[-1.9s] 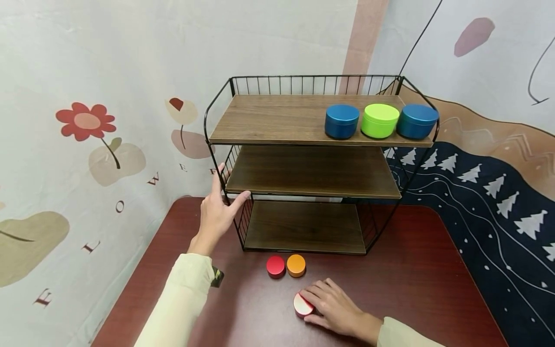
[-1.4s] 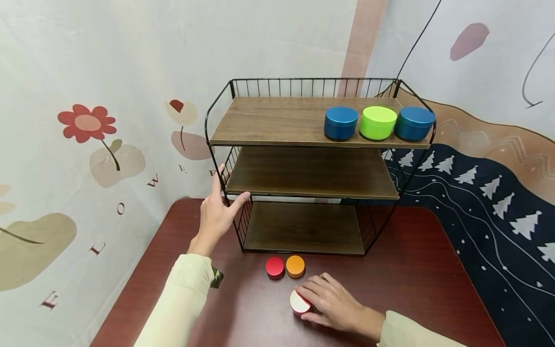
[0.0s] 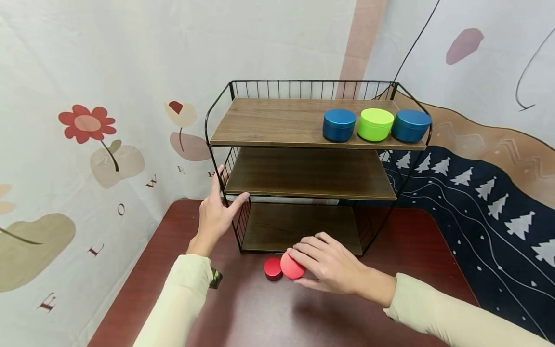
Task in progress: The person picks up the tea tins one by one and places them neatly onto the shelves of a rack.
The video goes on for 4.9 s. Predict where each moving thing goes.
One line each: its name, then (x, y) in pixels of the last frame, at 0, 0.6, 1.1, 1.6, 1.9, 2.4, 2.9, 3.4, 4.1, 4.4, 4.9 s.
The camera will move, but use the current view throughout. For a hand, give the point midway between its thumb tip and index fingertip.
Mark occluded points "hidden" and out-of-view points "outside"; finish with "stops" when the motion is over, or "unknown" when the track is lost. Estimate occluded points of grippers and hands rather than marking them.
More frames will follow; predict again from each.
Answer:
red round tea tin: (293, 265) (291, 227) (294, 196) (297, 160) (299, 140) (300, 124) stops
right hand: (283, 267) (280, 231) (284, 198) (288, 162) (289, 143) (291, 124) (290, 121) (290, 118) (305, 159) (304, 182) (296, 214)

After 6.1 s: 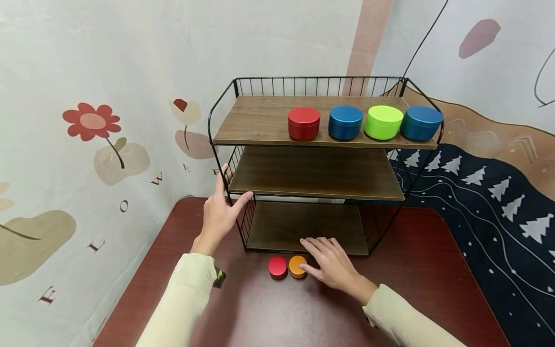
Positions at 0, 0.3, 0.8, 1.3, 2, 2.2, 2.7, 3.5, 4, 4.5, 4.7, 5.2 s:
orange round tea tin: (297, 267) (297, 267) (298, 266) (297, 267) (297, 268) (296, 267) (293, 267) (287, 242) (278, 218) (270, 182) (267, 166) (264, 133)
right hand: (292, 254) (290, 263) (287, 266) (287, 267) (288, 270) (287, 269) (285, 269) (278, 243) (269, 220) (261, 184) (259, 168) (253, 135)

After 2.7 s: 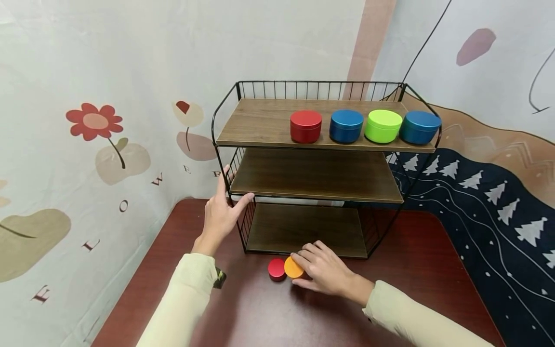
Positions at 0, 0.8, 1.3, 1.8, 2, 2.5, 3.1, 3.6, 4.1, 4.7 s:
orange round tea tin: (294, 267) (289, 242) (281, 217) (274, 182) (272, 167) (270, 135) (268, 124) stops
right hand: (285, 270) (278, 244) (270, 220) (263, 185) (262, 169) (256, 137) (255, 124) (257, 124) (260, 137) (263, 191)

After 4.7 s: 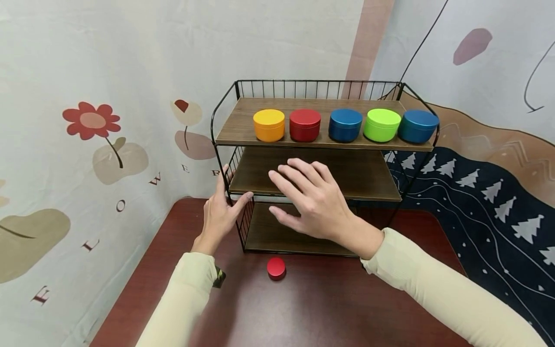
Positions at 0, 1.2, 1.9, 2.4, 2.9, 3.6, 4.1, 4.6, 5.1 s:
right hand: (263, 190) (264, 245) (270, 258) (268, 262) (267, 267) (265, 269) (266, 275) (263, 275) (260, 276)

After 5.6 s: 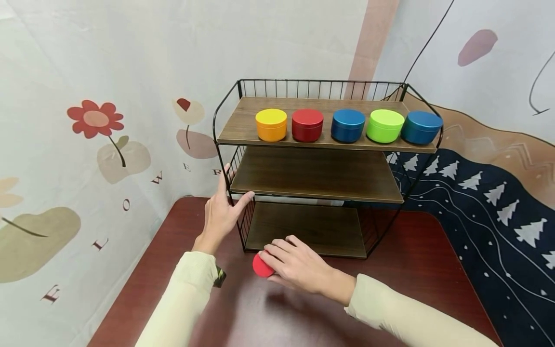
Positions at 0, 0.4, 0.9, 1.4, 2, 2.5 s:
red round tea tin: (265, 264) (259, 255) (255, 218) (239, 182) (224, 131) (228, 121)
right hand: (256, 265) (251, 256) (246, 219) (230, 181) (218, 128) (220, 118)

